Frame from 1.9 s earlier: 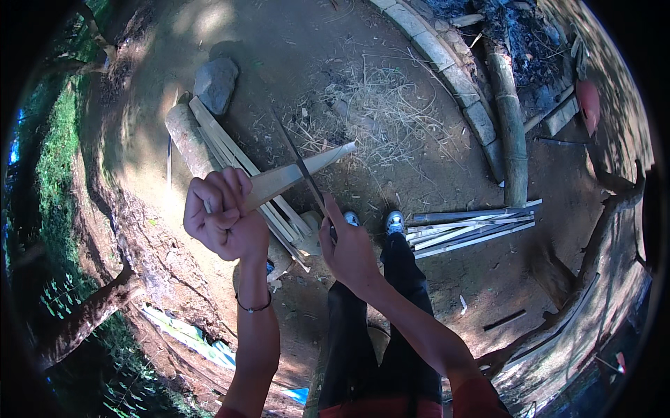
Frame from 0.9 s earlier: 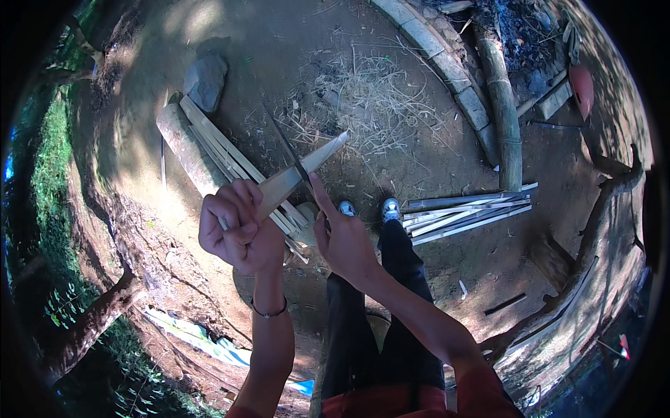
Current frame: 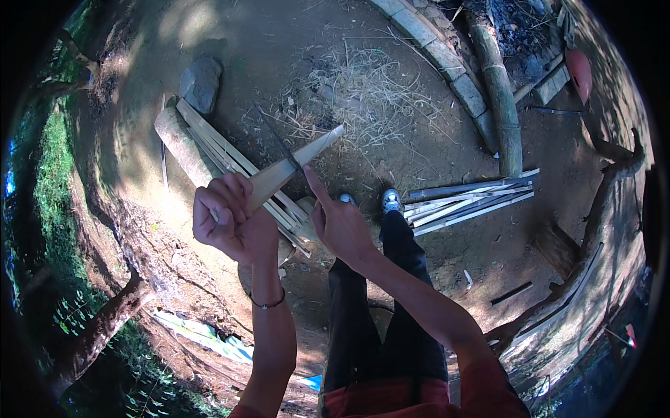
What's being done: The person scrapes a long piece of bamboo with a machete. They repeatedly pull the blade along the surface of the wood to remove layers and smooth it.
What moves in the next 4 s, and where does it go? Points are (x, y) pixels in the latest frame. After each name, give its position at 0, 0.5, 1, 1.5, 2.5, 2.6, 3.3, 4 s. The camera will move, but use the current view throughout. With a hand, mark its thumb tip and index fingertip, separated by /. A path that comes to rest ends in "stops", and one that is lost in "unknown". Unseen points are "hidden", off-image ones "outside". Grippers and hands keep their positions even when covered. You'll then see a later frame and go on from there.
long split bamboo strip: (283, 171) (285, 173) (287, 167) (304, 165) (311, 145) (317, 144) (289, 149) (288, 149)
machete with wooden handle: (296, 166) (306, 168) (306, 163) (339, 161) (329, 152) (333, 149) (301, 156) (297, 161)
left hand: (226, 215)/(230, 224) (216, 220)/(234, 222) (214, 218)/(237, 215) (253, 225)/(264, 225) (247, 190)/(255, 200) (256, 189)/(261, 202) (201, 186)/(206, 197) (209, 184)/(211, 191)
right hand: (319, 216)/(316, 171) (321, 216)/(325, 169) (325, 212)/(324, 167) (348, 205)/(353, 171) (337, 203)/(341, 163) (342, 197)/(346, 159) (311, 216)/(317, 168) (311, 227)/(317, 170)

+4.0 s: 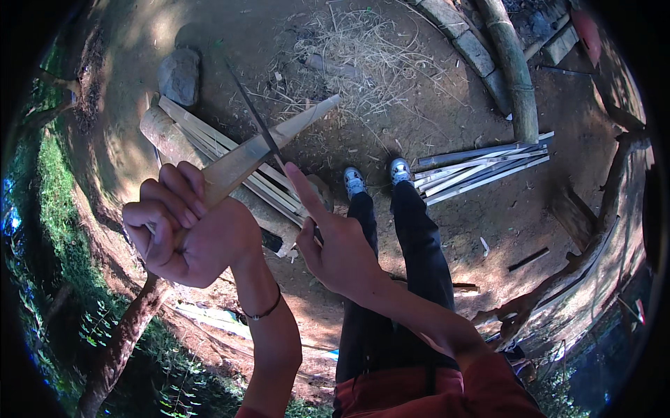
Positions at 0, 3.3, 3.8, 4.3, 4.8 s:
long split bamboo strip: (251, 154) (256, 112) (261, 120) (265, 126) (258, 120)
machete with wooden handle: (277, 155) (322, 121) (329, 119) (336, 123) (333, 125)
left hand: (162, 225)/(169, 229) (155, 186)/(155, 172) unknown
right hand: (306, 229)/(302, 164) (336, 138)/(328, 109) (340, 150)/(344, 125) stops

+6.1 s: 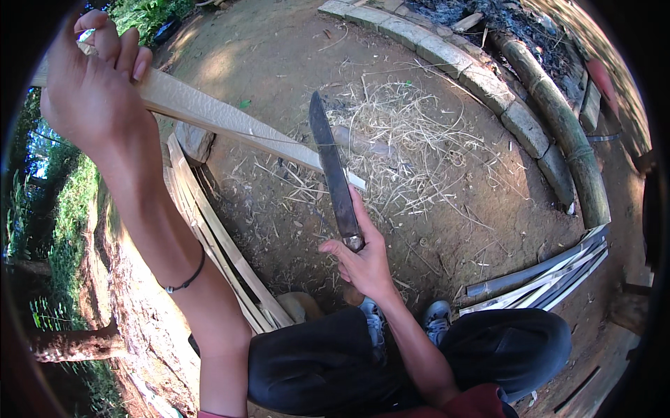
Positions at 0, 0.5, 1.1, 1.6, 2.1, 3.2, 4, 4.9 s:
long split bamboo strip: (204, 111) (206, 114) (215, 122) (210, 132) (219, 143) (228, 104) (238, 50) (193, 44)
machete with wooden handle: (337, 190) (328, 183) (361, 192) (355, 187) (326, 184) (389, 187) (323, 98) (340, 155)
left hand: (92, 56)/(103, 5) (80, 40)/(98, 28) unknown
right hand: (321, 248)/(351, 190) (337, 245)/(352, 190) (353, 239)/(366, 199) (347, 232)/(360, 193) (332, 244)/(347, 198) (381, 216)/(394, 185) (382, 166)/(389, 87) (363, 228)/(372, 169)

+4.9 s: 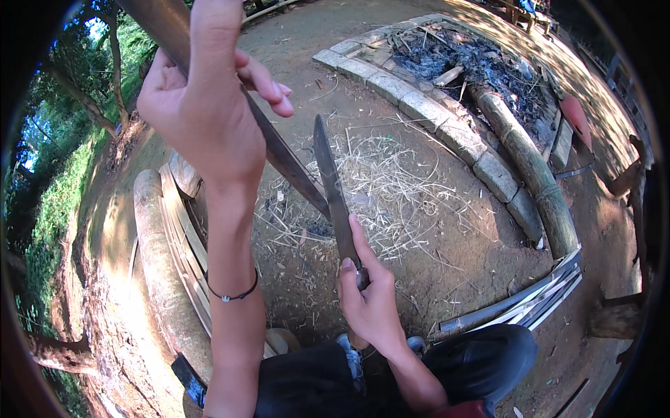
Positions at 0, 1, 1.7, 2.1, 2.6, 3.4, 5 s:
long split bamboo strip: (262, 131) (255, 163) (246, 162) (234, 154) (214, 157) (186, 159) hidden
machete with wooden handle: (339, 214) (337, 235) (330, 226) (368, 248) (373, 263) stops
left hand: outside/(248, 35) (174, 53)/(184, 98) (174, 81)/(161, 106) (170, 80)/(161, 116) (152, 99)/(142, 127) (139, 107)/(139, 124) unknown
right hand: (348, 269)/(357, 221) (339, 276)/(347, 240) (339, 268)/(346, 228) (366, 273)/(376, 252) (416, 210)/(422, 205) (452, 222)/(450, 218) (485, 300)/(491, 295)

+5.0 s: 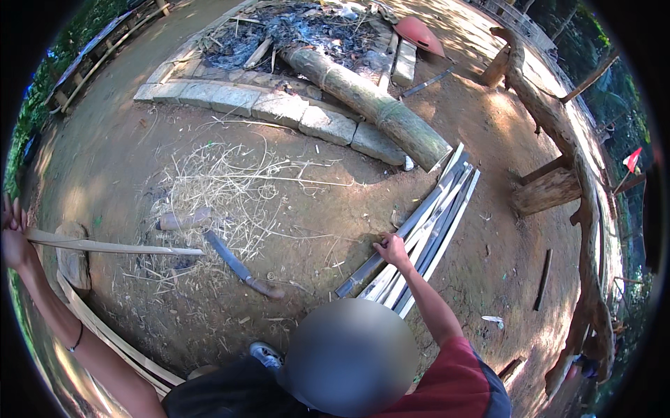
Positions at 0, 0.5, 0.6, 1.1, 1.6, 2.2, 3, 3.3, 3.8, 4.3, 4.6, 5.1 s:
long split bamboo strip: hidden hidden (91, 234) (74, 240) (55, 271) (33, 282) (55, 263) (53, 278) (44, 267) (68, 273) stops
machete with wooden handle: (241, 271) (241, 271) (241, 271) (241, 271) (240, 267) (237, 234) (268, 269) (248, 285) (154, 266) (142, 273) (156, 265) (163, 271)
right hand: (377, 243)/(382, 235) (423, 244)/(425, 222) (517, 267)/(530, 246) (492, 273)/(507, 255) (262, 287)/(261, 268) (251, 247)/(250, 231) (267, 252)/(261, 260) (262, 282)/(266, 290) (170, 289)/(162, 257) (173, 315)/(161, 275) (181, 304)/(173, 267) (181, 308)/(173, 274)

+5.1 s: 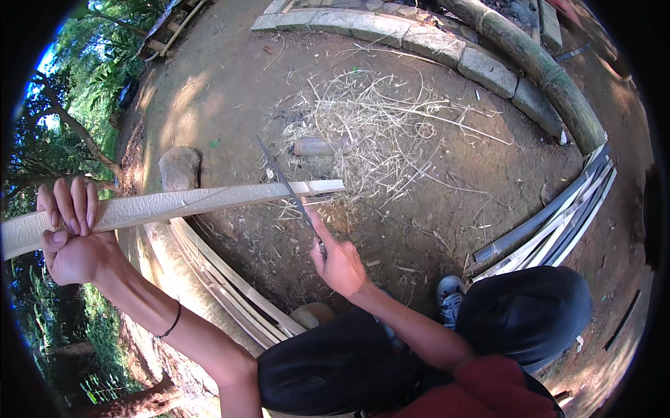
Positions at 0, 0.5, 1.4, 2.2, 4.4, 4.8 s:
long split bamboo strip: (173, 204) (167, 209) (154, 207) (116, 194) hidden (140, 200)
machete with wooden handle: (298, 204) (285, 214) (333, 211) (334, 202) (278, 206) (277, 212)
left hand: (65, 241)/(56, 223) (63, 236)/(58, 225) (63, 211)/(62, 215) (35, 151)/(59, 150) unknown
right hand: (314, 248)/(313, 209) (309, 263)/(305, 218) (339, 241)/(340, 208) (361, 217)/(364, 186) (298, 259)/(295, 212) (317, 253)/(317, 208)

